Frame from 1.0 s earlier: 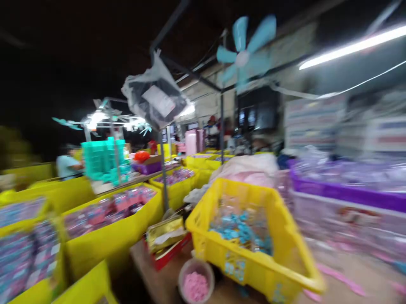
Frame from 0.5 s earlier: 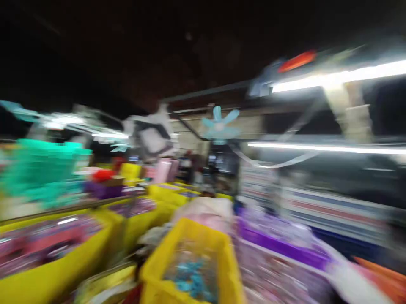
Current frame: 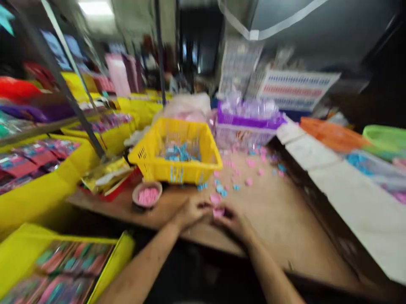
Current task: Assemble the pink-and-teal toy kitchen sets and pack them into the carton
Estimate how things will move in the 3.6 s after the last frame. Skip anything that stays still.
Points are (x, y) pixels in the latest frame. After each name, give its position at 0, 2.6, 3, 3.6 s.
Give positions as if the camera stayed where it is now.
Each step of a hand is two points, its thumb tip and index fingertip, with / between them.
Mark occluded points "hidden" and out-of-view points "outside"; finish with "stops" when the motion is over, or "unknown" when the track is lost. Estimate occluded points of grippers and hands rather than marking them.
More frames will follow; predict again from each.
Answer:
right hand: (210, 215)/(213, 212) (211, 223)/(216, 222) (214, 221)/(215, 219) (215, 220)/(216, 220)

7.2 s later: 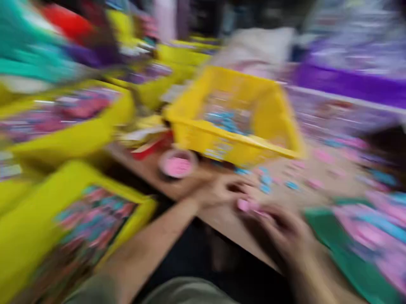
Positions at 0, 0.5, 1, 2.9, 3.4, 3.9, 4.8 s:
pink-and-teal toy kitchen set: (374, 237) (374, 237) (374, 237) (374, 237) (374, 237) (316, 237) (311, 239)
small pink toy plate: (245, 204) (267, 206) (270, 206) hidden hidden hidden hidden
left hand: (230, 189)/(228, 188) (270, 209)/(264, 204) (275, 212)/(263, 205) unknown

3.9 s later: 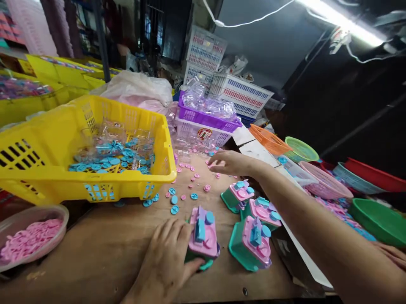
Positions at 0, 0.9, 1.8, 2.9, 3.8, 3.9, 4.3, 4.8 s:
pink-and-teal toy kitchen set: (202, 238) (196, 244) (195, 243) (197, 246) (113, 243) (112, 231) stops
pink-and-teal toy kitchen set: (251, 243) (251, 243) (251, 243) (251, 243) (244, 242) (219, 253) (200, 260) (203, 253)
clear plastic cover: hidden (209, 223) (192, 241) (191, 245) (114, 232) (112, 225) stops
left hand: (196, 255)/(196, 227) (195, 279)/(191, 217) (195, 281)/(186, 211) (194, 280)/(187, 224) (116, 274)/(103, 237) (177, 298)/(173, 256) (195, 295)/(183, 223) (181, 258)/(188, 224)
right hand: (209, 168)/(208, 168) (198, 245)/(209, 206) (174, 254)/(176, 211) (179, 244)/(172, 221) (235, 242)/(239, 221) (222, 269)/(217, 234) (196, 164)/(194, 160) (196, 137)/(197, 147)

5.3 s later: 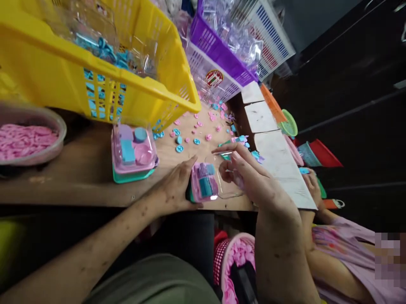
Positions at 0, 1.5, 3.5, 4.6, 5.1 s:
pink-and-teal toy kitchen set: (203, 182) (201, 183) (167, 147) stops
pink-and-teal toy kitchen set: (251, 161) (251, 161) (265, 164) hidden (208, 187)
clear plastic cover: (227, 176) (203, 180) (169, 141) stops
clear plastic cover: hidden hidden hidden (212, 84) (248, 114)
left hand: (198, 207)/(198, 157) (198, 206)/(200, 164) (185, 188)/(208, 174) unknown
right hand: (231, 149)/(218, 152) (199, 162)/(196, 161) (241, 154)/(249, 148) (220, 62)/(211, 79) (279, 91)/(251, 95)

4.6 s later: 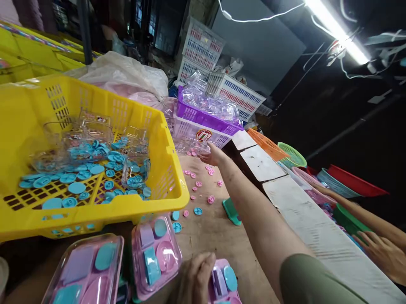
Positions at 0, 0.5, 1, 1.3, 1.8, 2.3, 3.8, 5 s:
clear plastic cover: (202, 149) (245, 191) outside outside outside outside outside (232, 281)
right hand: (204, 132)/(200, 144) (272, 169)/(241, 167) (252, 290)/(240, 257) (234, 296)/(217, 271) (224, 288)/(214, 264) (222, 293)/(211, 271) (214, 289)/(209, 270) (249, 273)/(225, 246)

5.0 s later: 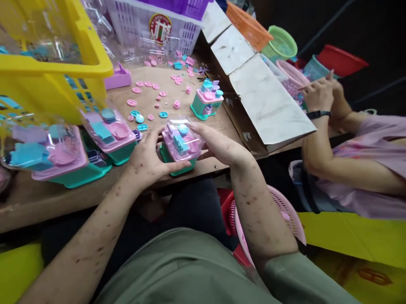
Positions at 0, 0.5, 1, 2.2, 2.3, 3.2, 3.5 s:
pink-and-teal toy kitchen set: (180, 146) (193, 155) (179, 159) (124, 78) (124, 78) (158, 97) (139, 140)
clear plastic cover: (182, 138) (181, 145) (175, 146) hidden hidden (173, 102) (143, 140)
left hand: (189, 164)/(171, 127) (188, 171)/(173, 139) (186, 170)/(169, 136) (194, 165)/(190, 136) (184, 135)/(175, 108) (173, 137)/(149, 85) (151, 164)/(121, 131)
right hand: (186, 122)/(180, 123) (184, 136)/(183, 119) unknown

